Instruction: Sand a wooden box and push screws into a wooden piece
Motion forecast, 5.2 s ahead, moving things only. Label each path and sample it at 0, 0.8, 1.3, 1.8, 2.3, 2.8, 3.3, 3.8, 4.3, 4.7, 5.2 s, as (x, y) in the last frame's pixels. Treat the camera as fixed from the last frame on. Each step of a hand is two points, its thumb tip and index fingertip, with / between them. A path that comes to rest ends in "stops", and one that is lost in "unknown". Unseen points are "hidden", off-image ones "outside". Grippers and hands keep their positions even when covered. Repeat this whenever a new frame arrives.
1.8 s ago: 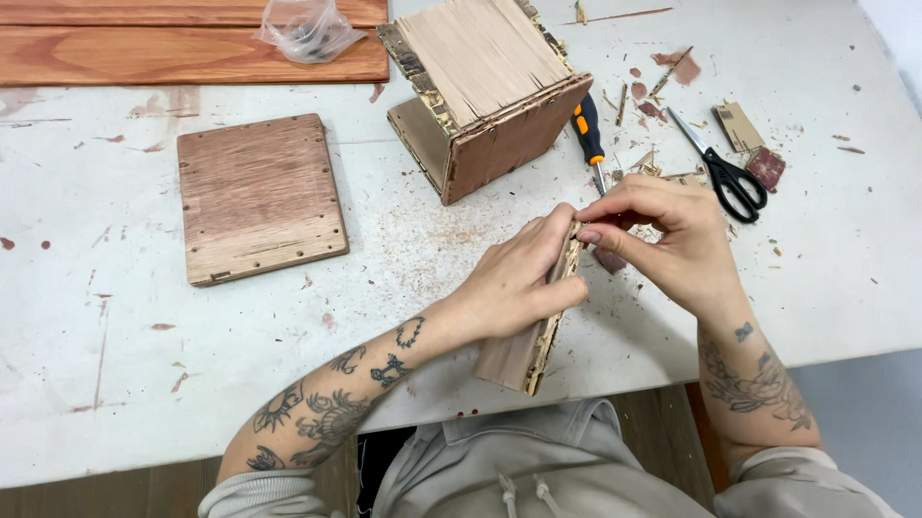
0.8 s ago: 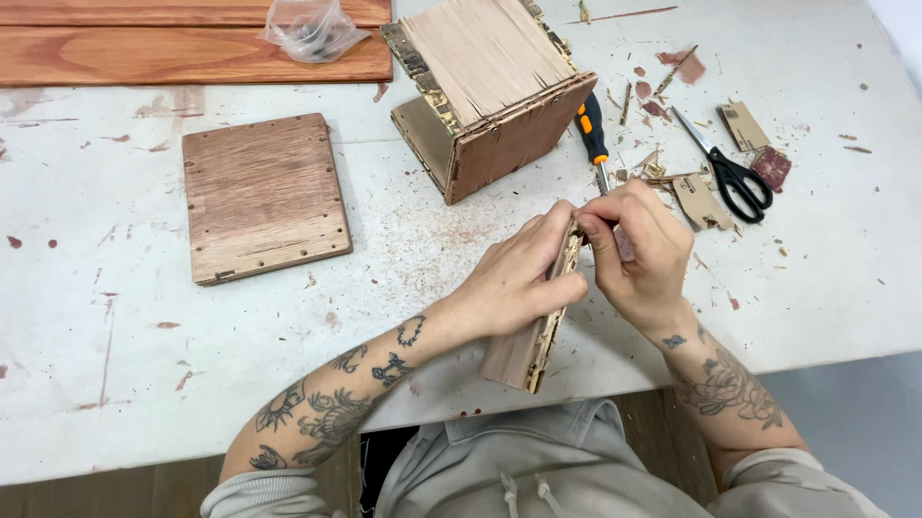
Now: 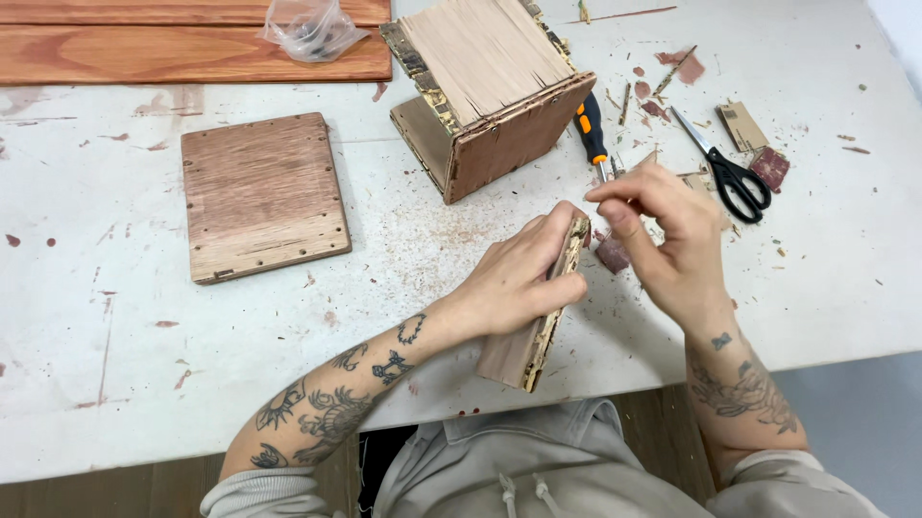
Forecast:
plywood panel with rough patterned edge: (537, 315) (540, 316) (539, 316) (539, 313) (539, 316) (537, 316) (538, 318) (541, 317) (538, 317) (516, 318) (519, 295)
small black screw: hidden hidden hidden (578, 182) (619, 148) hidden hidden hidden (610, 173) (621, 212) (585, 259)
left hand: (577, 293)/(583, 235) (584, 296)/(585, 241) (578, 294)/(583, 233) (577, 291)/(579, 232) (577, 296)/(586, 235) (578, 293)/(581, 231) (583, 295)/(585, 237) (587, 297)/(583, 237) (584, 294)/(585, 237) (562, 306)/(587, 254) (502, 291)/(504, 273)
right hand: (614, 193)/(592, 200) (588, 212)/(586, 214) (585, 208)/(585, 220) (585, 200)/(582, 217) (617, 160)/(602, 173) (590, 211)/(578, 211) (587, 222)/(581, 228) (595, 216)/(608, 215) (613, 198)/(612, 207) (636, 224)/(619, 202) (610, 252)/(602, 247)

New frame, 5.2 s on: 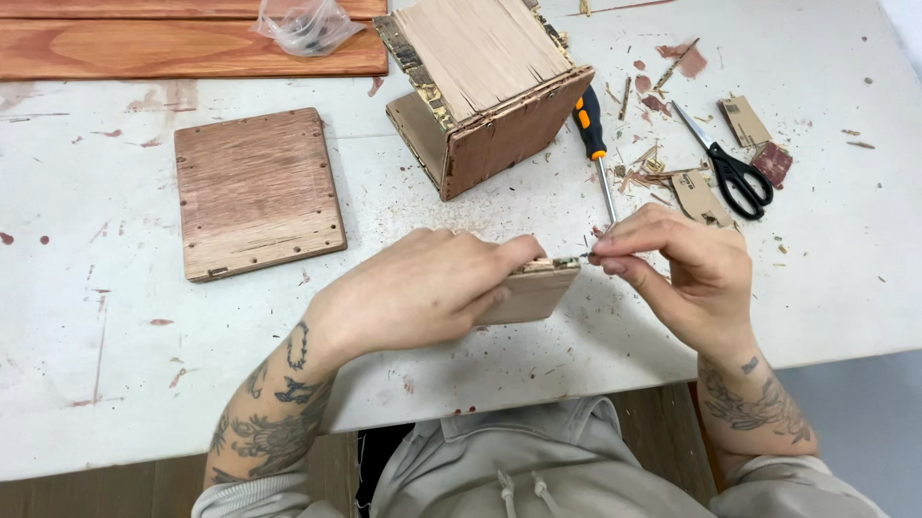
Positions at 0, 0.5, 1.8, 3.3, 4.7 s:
plywood panel with rough patterned edge: (516, 292) (543, 289) (559, 295) (562, 296) (557, 282)
small black screw: (583, 256) (603, 259) hidden hidden hidden
left hand: (499, 289)/(501, 271) (525, 280)/(528, 273) (550, 292)/(543, 280) (549, 302)/(543, 280) (545, 287)/(533, 266)
right hand: (609, 249)/(601, 244) (624, 256)/(609, 248) (616, 273)/(603, 265) (612, 281)/(597, 277) (658, 246)/(637, 245)

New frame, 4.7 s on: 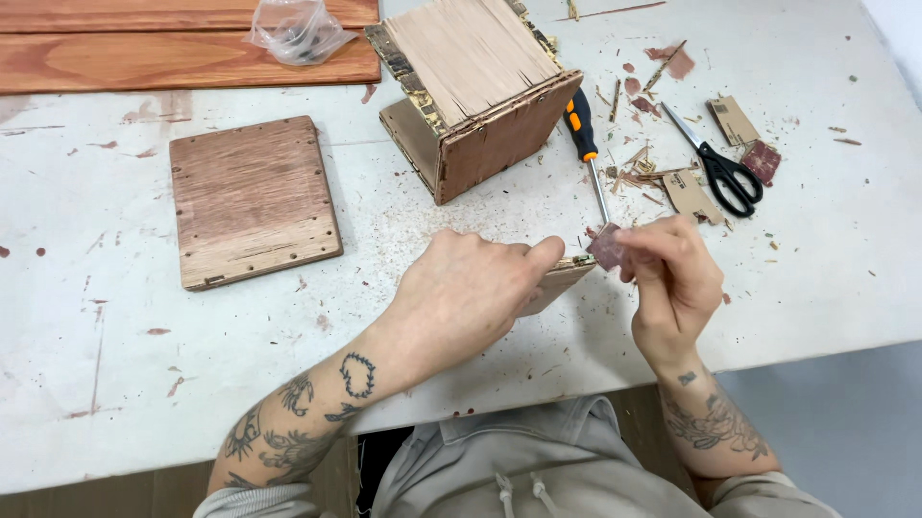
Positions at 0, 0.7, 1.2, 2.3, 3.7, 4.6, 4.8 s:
plywood panel with rough patterned edge: (547, 283) (550, 288) (555, 289) (559, 291) (560, 288) (565, 284) (545, 248)
left hand: (536, 289)/(524, 268) (534, 286)/(532, 273) (529, 288)/(531, 280) (511, 287)/(538, 281) (527, 282)/(538, 279) (510, 286)/(541, 277) (494, 279)/(514, 265)
right hand: (645, 246)/(624, 245) (587, 276)/(590, 251) (627, 234)/(624, 237) (631, 266)/(616, 257) (627, 263)/(608, 263) (639, 255)/(612, 251) (632, 256)/(616, 253)

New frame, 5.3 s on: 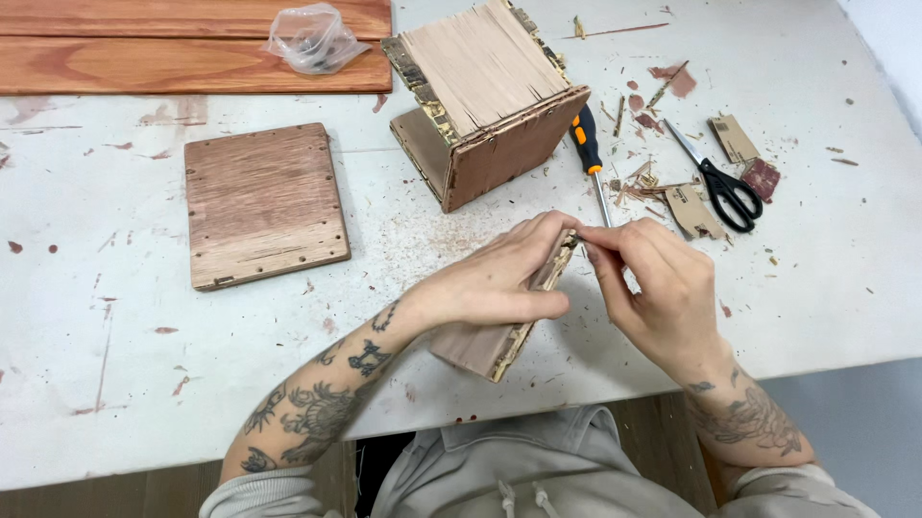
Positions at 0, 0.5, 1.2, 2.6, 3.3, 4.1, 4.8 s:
plywood panel with rough patterned edge: (511, 317) (551, 321) (555, 323) stops
small black screw: (601, 257) (587, 249) (584, 246) (584, 248) hidden hidden hidden
left hand: (560, 307)/(574, 226) (594, 312)/(580, 236) (590, 309)/(588, 237) stops
right hand: (592, 239)/(584, 234) (610, 254)/(597, 254) (586, 248)/(584, 245) (593, 249)/(589, 244) stops

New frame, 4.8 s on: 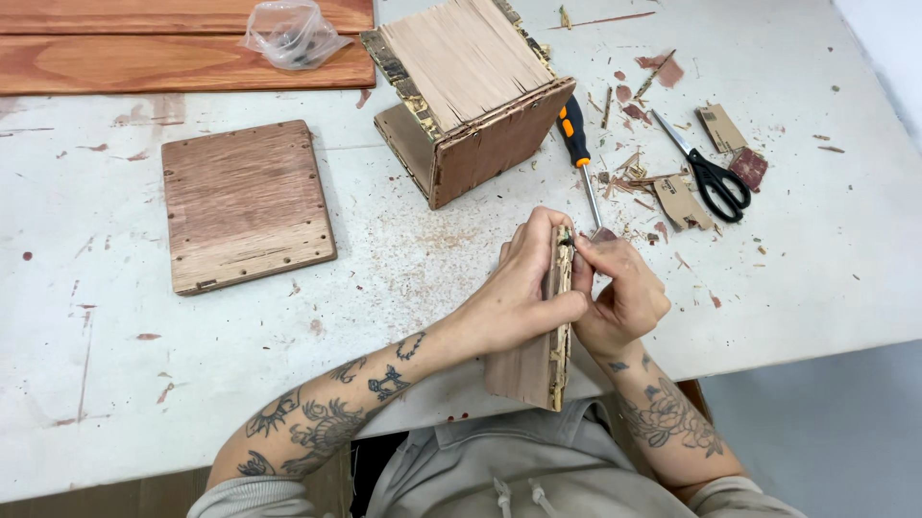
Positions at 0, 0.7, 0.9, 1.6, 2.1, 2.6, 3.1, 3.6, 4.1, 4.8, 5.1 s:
small black screw: hidden hidden hidden hidden hidden hidden hidden hidden (621, 230) (564, 218) (570, 196)
right hand: (578, 244)/(578, 242) (567, 243)/(570, 238) (573, 247)/(573, 237) (556, 253)/(559, 238) (574, 250)/(566, 240) (575, 254)/(563, 236) (566, 257)/(557, 239) (565, 244)/(564, 229) (623, 238)/(597, 245) (571, 232)/(570, 234) (572, 231)/(573, 226)

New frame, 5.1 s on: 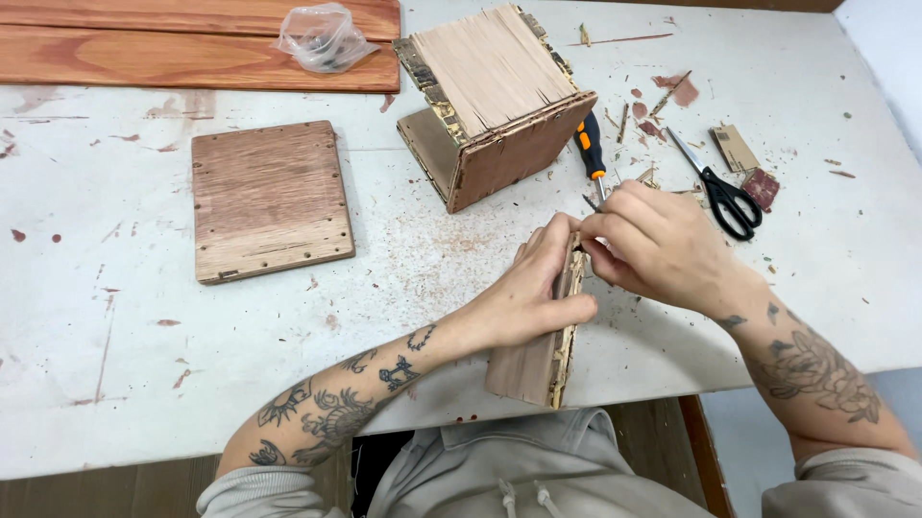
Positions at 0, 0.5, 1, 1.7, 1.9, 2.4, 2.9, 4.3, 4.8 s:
plywood panel with rough patterned edge: (547, 325) (548, 326) (539, 320) (518, 294) (517, 295) (519, 291) (529, 306) (543, 304) (539, 249)
small dark red sandpaper piece: (643, 233) (643, 233) (643, 233) (643, 233) (643, 233) (643, 233) (622, 264) hidden (664, 276)
small black screw: (591, 203) (581, 191) (625, 159) (655, 151) (653, 153) hidden hidden hidden (571, 212)
left hand: (590, 312)/(591, 240) (589, 310)/(585, 245) (580, 309)/(586, 237) (537, 273)/(572, 207) (533, 262)/(568, 205) (534, 266)/(564, 204) (544, 284)/(580, 218) (555, 315)/(579, 232) (539, 256)/(512, 174)
right hand: (591, 237)/(592, 232) (590, 224)/(588, 233) (628, 184)/(621, 208) (634, 173)/(637, 175) (629, 176)/(638, 175) (613, 188)/(598, 182) (575, 223)/(576, 209) (620, 232)/(659, 233) (573, 353)/(609, 265)

